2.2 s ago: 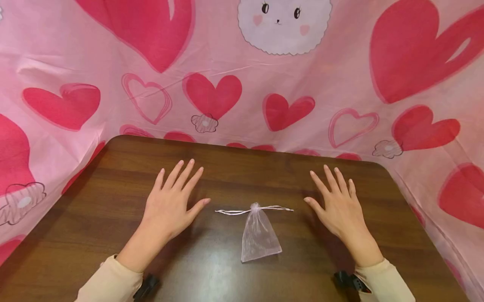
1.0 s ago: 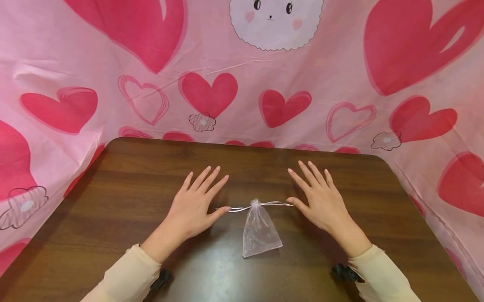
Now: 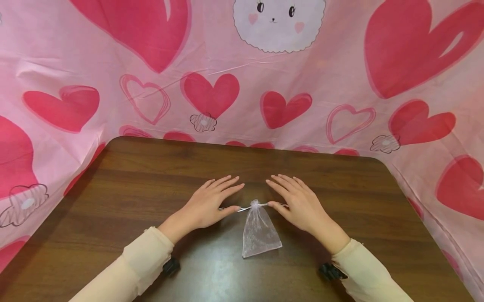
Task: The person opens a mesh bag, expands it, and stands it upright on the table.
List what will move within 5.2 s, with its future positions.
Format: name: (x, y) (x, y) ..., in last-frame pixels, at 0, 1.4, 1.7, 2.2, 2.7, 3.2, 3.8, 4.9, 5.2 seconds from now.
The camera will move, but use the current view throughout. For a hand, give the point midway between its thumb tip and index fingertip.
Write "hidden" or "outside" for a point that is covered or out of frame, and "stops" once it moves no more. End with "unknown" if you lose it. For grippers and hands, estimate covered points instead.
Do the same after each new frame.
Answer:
left hand: (241, 199) (254, 211) (255, 212) (255, 205) (253, 202) (249, 202) (249, 203) (247, 199) (245, 198)
right hand: (268, 195) (259, 209) (261, 210) (259, 208) (259, 205) (260, 202) (259, 204) (263, 201) (266, 200)

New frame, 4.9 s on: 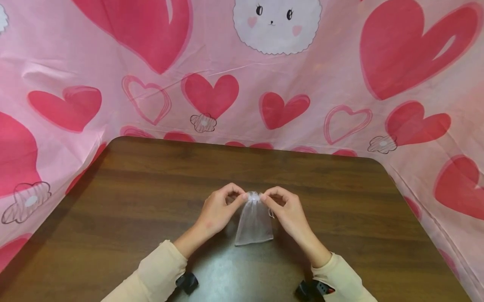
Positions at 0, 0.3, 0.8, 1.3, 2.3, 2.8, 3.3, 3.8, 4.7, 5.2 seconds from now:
sheer pink mesh drawstring bag: (254, 221) (254, 219) (256, 218) (257, 218) (255, 217) (254, 219) (253, 222) (255, 224) (254, 212) (253, 208)
left hand: (246, 197) (244, 196) (242, 195) (242, 194) (238, 193) (237, 194) (236, 197) (237, 201) stops
right hand: (262, 199) (264, 198) (267, 197) (270, 196) (273, 197) (273, 198) (273, 202) (273, 201) (276, 197) (271, 203)

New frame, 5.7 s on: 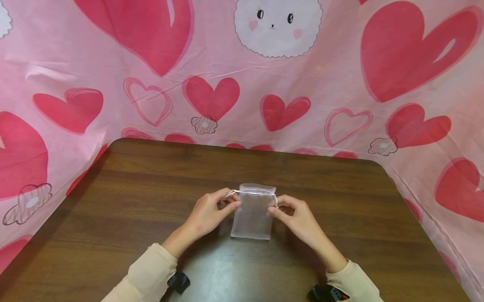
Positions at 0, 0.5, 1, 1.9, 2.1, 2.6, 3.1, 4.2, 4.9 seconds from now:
sheer pink mesh drawstring bag: (254, 211) (259, 205) (258, 200) (254, 194) (254, 193) (262, 205) (259, 207) (252, 212) (253, 220)

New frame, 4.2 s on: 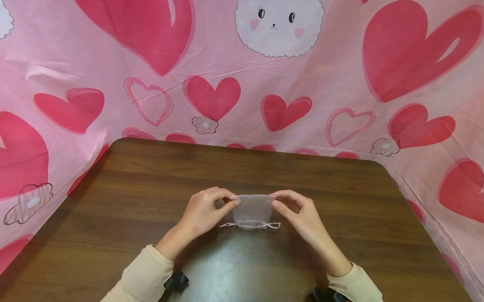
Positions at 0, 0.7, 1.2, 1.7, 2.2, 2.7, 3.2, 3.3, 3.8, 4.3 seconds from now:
left hand: (238, 204) (246, 209) (252, 209) (255, 213) (250, 206) (254, 204) (256, 207) stops
right hand: (272, 202) (262, 207) (261, 207) (258, 209) (267, 201) (262, 204) stops

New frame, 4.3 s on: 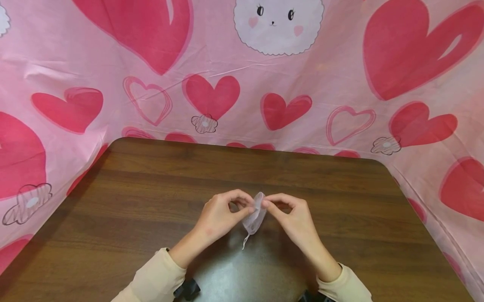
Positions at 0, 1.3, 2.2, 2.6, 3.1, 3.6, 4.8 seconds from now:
sheer pink mesh drawstring bag: (255, 215) (249, 217) (252, 225) (251, 220) (247, 215) (249, 215) (250, 212)
right hand: (263, 203) (257, 207) (257, 211) (258, 208) (255, 211) (258, 211) (261, 211)

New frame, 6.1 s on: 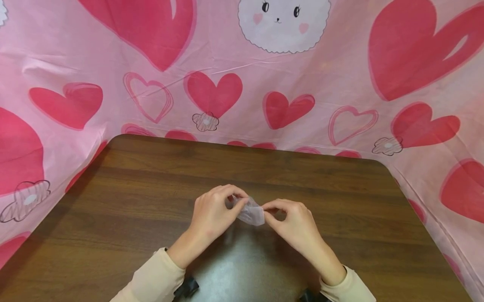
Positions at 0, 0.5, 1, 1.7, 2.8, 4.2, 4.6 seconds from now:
sheer pink mesh drawstring bag: (251, 213) (254, 217) (255, 221) (255, 210) (254, 226) (255, 227) (251, 225)
left hand: (248, 202) (256, 212) (250, 211) (247, 202) (253, 214) (257, 215) (252, 211)

